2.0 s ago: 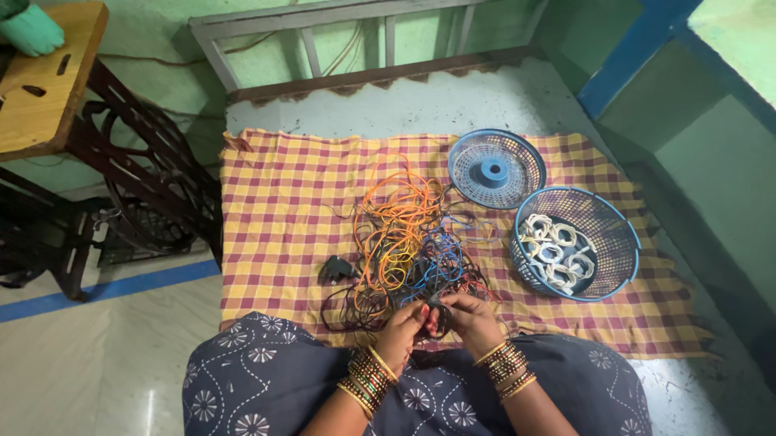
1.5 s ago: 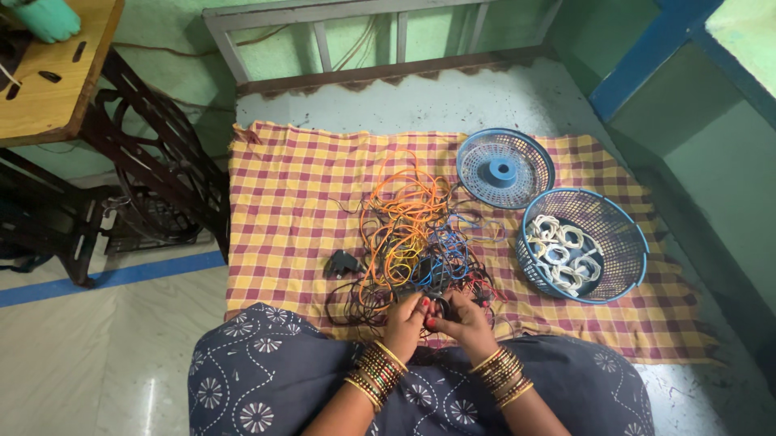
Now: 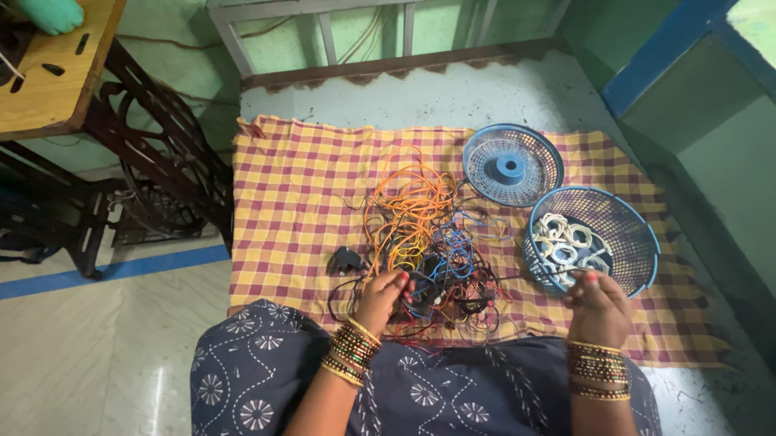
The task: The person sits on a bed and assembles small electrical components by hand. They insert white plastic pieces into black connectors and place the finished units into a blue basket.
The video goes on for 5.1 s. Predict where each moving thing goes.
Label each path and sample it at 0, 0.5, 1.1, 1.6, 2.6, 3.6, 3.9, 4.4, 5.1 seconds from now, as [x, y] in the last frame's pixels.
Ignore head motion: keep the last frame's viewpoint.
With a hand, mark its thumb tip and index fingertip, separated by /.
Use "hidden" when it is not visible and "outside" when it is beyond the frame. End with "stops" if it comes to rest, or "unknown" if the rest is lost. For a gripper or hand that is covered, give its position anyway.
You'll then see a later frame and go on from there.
black USB cable: [420, 291] [441, 330] [430, 309] [440, 319] [441, 318] [439, 318] [436, 315] [428, 310] [427, 302]
left hand: [405, 274]/[413, 284] [445, 330]/[434, 329] [429, 294]/[418, 306] [441, 306]/[445, 312] [430, 312]/[442, 296] [428, 312]/[440, 299] [428, 313]/[432, 298] [425, 307]/[419, 297] [425, 300]/[426, 300]
right hand: [594, 276]/[587, 273] [622, 282]/[615, 280] [557, 281]/[571, 263] [455, 305]/[449, 302] [455, 303]/[454, 305] [452, 310]/[451, 312] [447, 311]/[442, 308] [432, 317]/[441, 304] [441, 305]/[437, 298]

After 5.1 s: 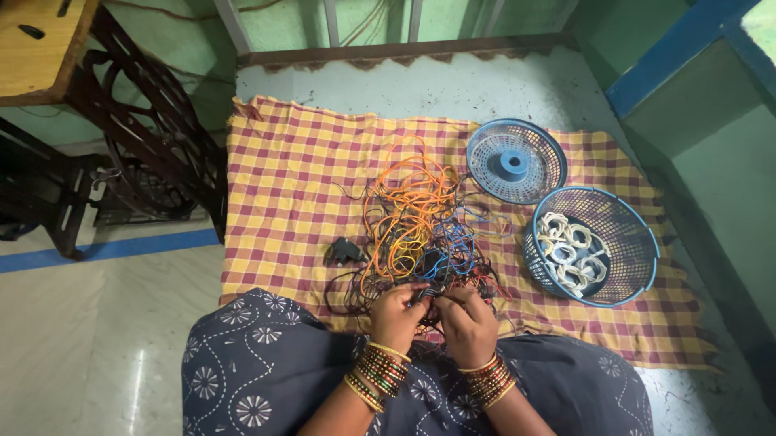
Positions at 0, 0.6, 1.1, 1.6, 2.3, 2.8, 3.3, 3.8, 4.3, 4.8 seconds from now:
black USB cable: [428, 300] [421, 298] [439, 298] [443, 303] [437, 307] [447, 326] [452, 322] [450, 324] [468, 341] [436, 306]
left hand: [426, 297]/[426, 297] [426, 295]/[418, 292] [436, 291]/[426, 283] [437, 296]/[431, 286] [421, 302]/[433, 288] [439, 326]/[447, 310] [458, 325]/[452, 313] [447, 328]/[447, 321] [463, 342]/[461, 325] [425, 304]/[427, 276]
right hand: [443, 304]/[439, 297] [432, 306]/[439, 303] [463, 302]/[453, 301] [475, 312]/[467, 315] [502, 295]/[498, 300] [495, 290]/[518, 292] [502, 281]/[520, 284] [493, 287]/[513, 290] [494, 285]/[502, 293] [451, 314]/[454, 324]

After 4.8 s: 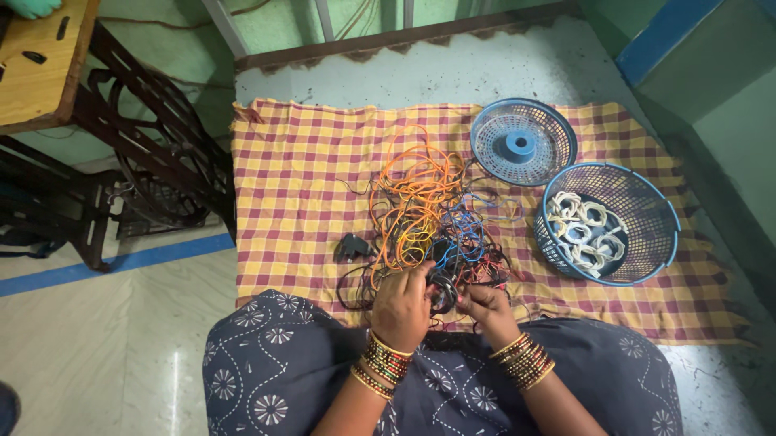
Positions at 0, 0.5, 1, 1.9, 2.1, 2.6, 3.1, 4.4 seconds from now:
left hand: [428, 291]/[428, 263] [428, 292]/[428, 275] [441, 290]/[437, 286] [439, 296]/[444, 285] [429, 291]/[434, 276] [432, 295]/[437, 282] [425, 286]/[428, 271] [428, 286]/[414, 280]
right hand: [459, 299]/[462, 309] [452, 302]/[469, 284] [456, 295]/[453, 284] [458, 301]/[468, 305] [455, 308]/[459, 301] [451, 302]/[464, 310] [463, 296]/[454, 305] [492, 290]/[493, 286]

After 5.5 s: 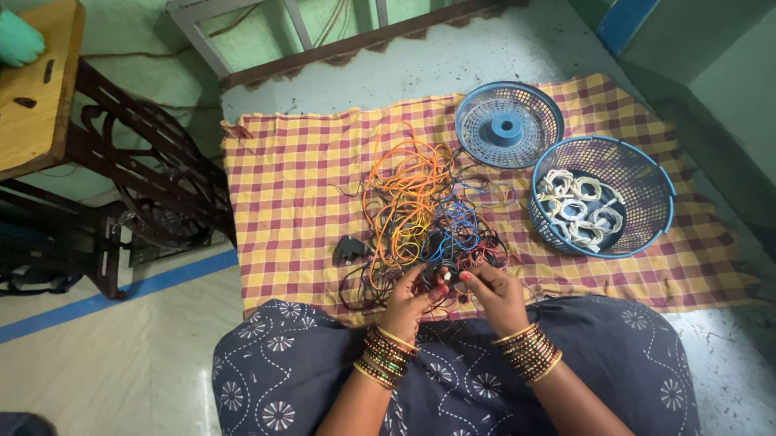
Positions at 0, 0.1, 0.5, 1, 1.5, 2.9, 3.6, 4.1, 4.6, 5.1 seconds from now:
black USB cable: [439, 280] [441, 279] [448, 278] [443, 282] [444, 297] [438, 299] [431, 286] [436, 282] stops
right hand: [465, 277]/[463, 280] [469, 275]/[463, 278] [472, 273]/[467, 274] [464, 276]/[465, 271] [457, 289]/[460, 284] [442, 303]/[449, 295] [449, 289]/[449, 282] [446, 294]/[450, 283] [477, 278]/[468, 286] [493, 272]/[485, 275]

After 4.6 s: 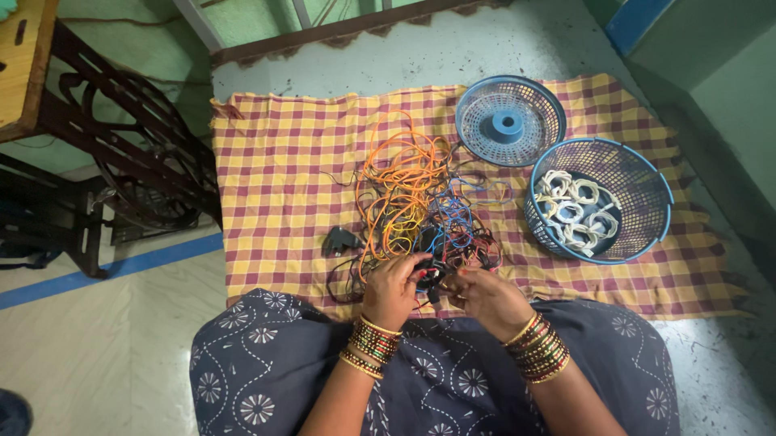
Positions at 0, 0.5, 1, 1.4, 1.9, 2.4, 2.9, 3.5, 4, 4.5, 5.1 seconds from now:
black USB cable: [429, 276] [429, 274] [434, 282] [453, 299] [430, 286] [418, 279] [417, 280] [425, 275] [439, 281] [435, 276] [445, 292]
left hand: [419, 271]/[426, 254] [420, 268]/[424, 252] [420, 285]/[434, 262] [448, 295]/[443, 280] [429, 273]/[427, 273] [424, 267]/[412, 259] [424, 276]/[412, 262] [432, 274]/[424, 257] [432, 273]/[434, 256] [424, 269]/[422, 258] [439, 288]/[436, 281]
right hand: [468, 271]/[457, 279] [484, 266]/[476, 269] [482, 267]/[480, 268] [489, 263]/[485, 259] [441, 287]/[431, 284] [435, 290]/[436, 284] [430, 285]/[436, 274] [444, 281]/[441, 279] [465, 275]/[455, 279] [465, 275]/[462, 283] [465, 271]/[456, 279]

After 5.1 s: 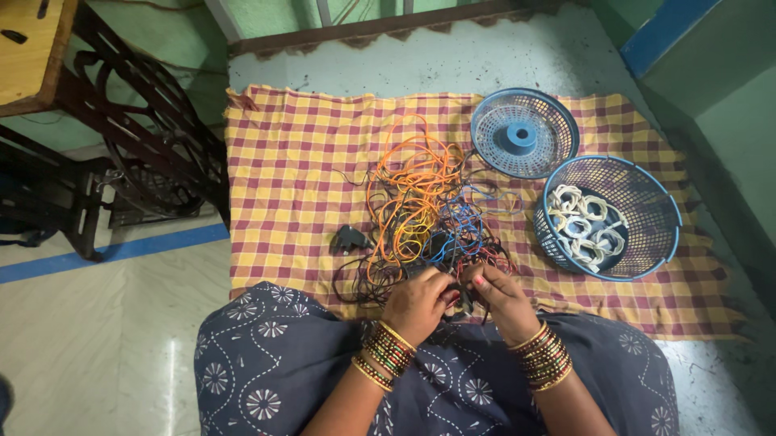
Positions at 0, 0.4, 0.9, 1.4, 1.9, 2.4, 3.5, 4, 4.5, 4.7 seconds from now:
black USB cable: [457, 298] [445, 290] [445, 287] [447, 289] [442, 285] [442, 281] [448, 289] [437, 287] stops
left hand: [452, 294]/[450, 287] [434, 280]/[431, 271] [439, 276]/[434, 268] [446, 276]/[439, 270] [440, 277]/[434, 269] [438, 269]/[428, 261] [448, 274]/[433, 284] [438, 272]/[421, 281] stops
right hand: [477, 279]/[468, 286] [461, 288]/[455, 277] [468, 293]/[463, 272] [469, 293]/[463, 280] [454, 289]/[455, 288] [475, 277]/[468, 284] [467, 280]/[461, 284] [456, 289]/[450, 283] [448, 299]/[454, 283] [453, 297]/[460, 284]

